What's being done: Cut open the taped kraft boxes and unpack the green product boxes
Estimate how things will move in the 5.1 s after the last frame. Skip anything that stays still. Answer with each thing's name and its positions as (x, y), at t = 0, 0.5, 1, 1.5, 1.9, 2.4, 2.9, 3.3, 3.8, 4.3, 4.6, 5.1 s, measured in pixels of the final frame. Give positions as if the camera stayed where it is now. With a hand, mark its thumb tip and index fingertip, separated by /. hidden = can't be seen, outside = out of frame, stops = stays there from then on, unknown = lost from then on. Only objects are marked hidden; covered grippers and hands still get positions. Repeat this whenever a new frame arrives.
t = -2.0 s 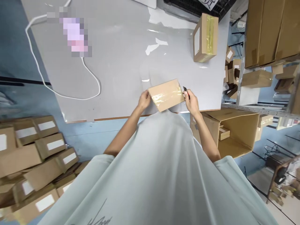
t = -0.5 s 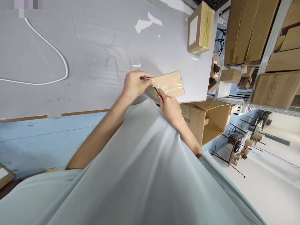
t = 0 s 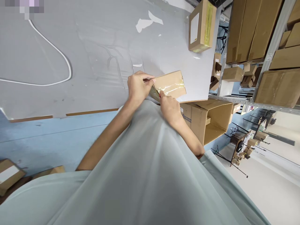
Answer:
taped kraft cardboard box: (168, 86) (169, 87) (168, 85) (170, 83) (167, 83) (167, 84) (168, 85) (169, 85) (169, 85) (155, 91) (162, 85) (164, 83)
red and black utility knife: (158, 93) (158, 96) (169, 98) (185, 87) (183, 85) (183, 84) (184, 89) (184, 89) (189, 96) (173, 89) (182, 89) (183, 79)
left hand: (154, 80)/(156, 80) (154, 80)/(154, 80) (154, 79)/(154, 75) (183, 85)/(180, 83) (179, 86)/(179, 82) (183, 94)/(181, 82) (182, 95)/(182, 82) (182, 96)/(182, 84) (182, 98)/(179, 80) (154, 96)/(143, 81) (145, 92)/(144, 81) (153, 89)/(147, 74)
right hand: (163, 99)/(161, 95) (165, 103)/(162, 100) (173, 103)/(170, 95) (187, 90)/(184, 82) (183, 87)/(182, 80) (185, 88)/(183, 86) (186, 92)/(183, 89) (188, 95)/(184, 92) (190, 96)/(186, 92) (169, 82)/(169, 87) (179, 83)/(177, 88) (182, 80)/(179, 80)

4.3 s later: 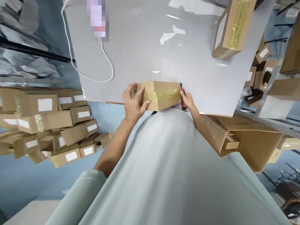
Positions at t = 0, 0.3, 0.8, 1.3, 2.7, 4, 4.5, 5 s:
taped kraft cardboard box: (158, 96) (165, 91) (168, 89) (168, 89) (171, 89) (161, 87) (162, 92) (159, 91)
red and black utility knife: (183, 97) (190, 98) (188, 87) (164, 91) (207, 94) (187, 93) (180, 97) (153, 99)
left hand: (150, 100)/(144, 86) (142, 95)/(146, 85) (156, 94)/(155, 80) (156, 94)/(158, 81) (161, 94)/(154, 80) (146, 90)/(140, 76) (144, 81)/(149, 80) (145, 85)/(148, 82)
right hand: (180, 89)/(179, 94) (187, 92)/(185, 97) (185, 88)/(185, 88) (160, 92)/(165, 92) (198, 93)/(197, 93) (185, 91)/(183, 91) (176, 96)/(178, 91) (148, 100)/(152, 94)

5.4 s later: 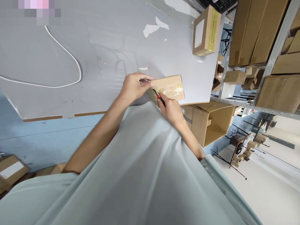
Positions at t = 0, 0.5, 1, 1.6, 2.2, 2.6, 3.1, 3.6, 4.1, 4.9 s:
red and black utility knife: (161, 99) (158, 100) (172, 97) (187, 93) (182, 88) (183, 94) (184, 93) (185, 94) (186, 93) (187, 91)
left hand: (154, 84)/(155, 81) (155, 82)/(154, 81) (151, 83)/(152, 79) (181, 91)/(182, 86) (182, 91)/(182, 87) (183, 90)/(181, 87) (183, 88)/(181, 85) (184, 94)/(181, 88) (179, 93)/(179, 87) (178, 92)/(175, 86)
right hand: (159, 100)/(158, 93) (161, 102)/(160, 102) unknown

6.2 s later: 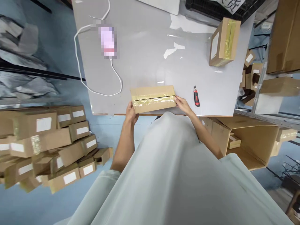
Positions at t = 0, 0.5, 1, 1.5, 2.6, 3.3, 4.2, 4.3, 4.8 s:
taped kraft cardboard box: (153, 99) (170, 94) (170, 94) (170, 98) (168, 95) (170, 98) stops
green product box: hidden hidden (171, 91) (171, 91) (171, 91) (171, 93) (170, 98) (171, 97) (177, 97)
right hand: (173, 97)/(170, 96) (190, 93)/(189, 94) (178, 94)/(179, 82) (190, 99)/(188, 86) (174, 100)/(171, 91) (180, 99)/(177, 98) (179, 100)/(176, 96) (178, 100)/(174, 94) (180, 101)/(181, 91)

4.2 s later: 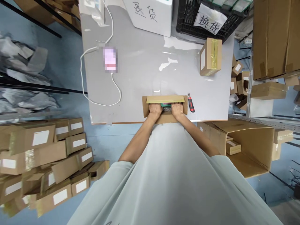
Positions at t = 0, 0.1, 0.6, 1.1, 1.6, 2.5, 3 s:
green product box: (165, 105) (166, 105) (171, 104) (177, 94) (169, 57) (156, 67) (141, 70)
left hand: (160, 106)/(160, 103) (161, 107)/(161, 101) (157, 109)/(152, 93) (165, 108)/(161, 96) (153, 87)/(147, 68) (145, 105)/(136, 75) (118, 91)/(134, 72)
right hand: (174, 107)/(172, 103) (173, 106)/(170, 101) (174, 108)/(175, 98) (182, 94)/(184, 88) (174, 1)/outside outside unknown

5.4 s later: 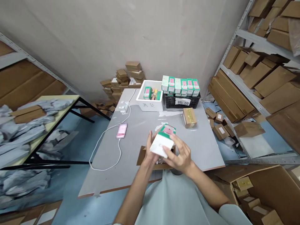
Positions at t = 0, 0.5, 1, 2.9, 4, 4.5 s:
taped kraft cardboard box: (157, 159) (157, 159) (157, 159) (154, 155) outside hidden
green product box: (163, 139) (164, 133) (156, 144) (151, 94) (151, 94) hidden
left hand: (151, 129)/(163, 130) (159, 145)/(157, 130) (127, 146)/(139, 144) (139, 153)/(143, 158) outside unknown
right hand: (160, 157)/(161, 149) (166, 130)/(163, 133) (151, 127)/(149, 132) (175, 156)/(176, 160) outside outside

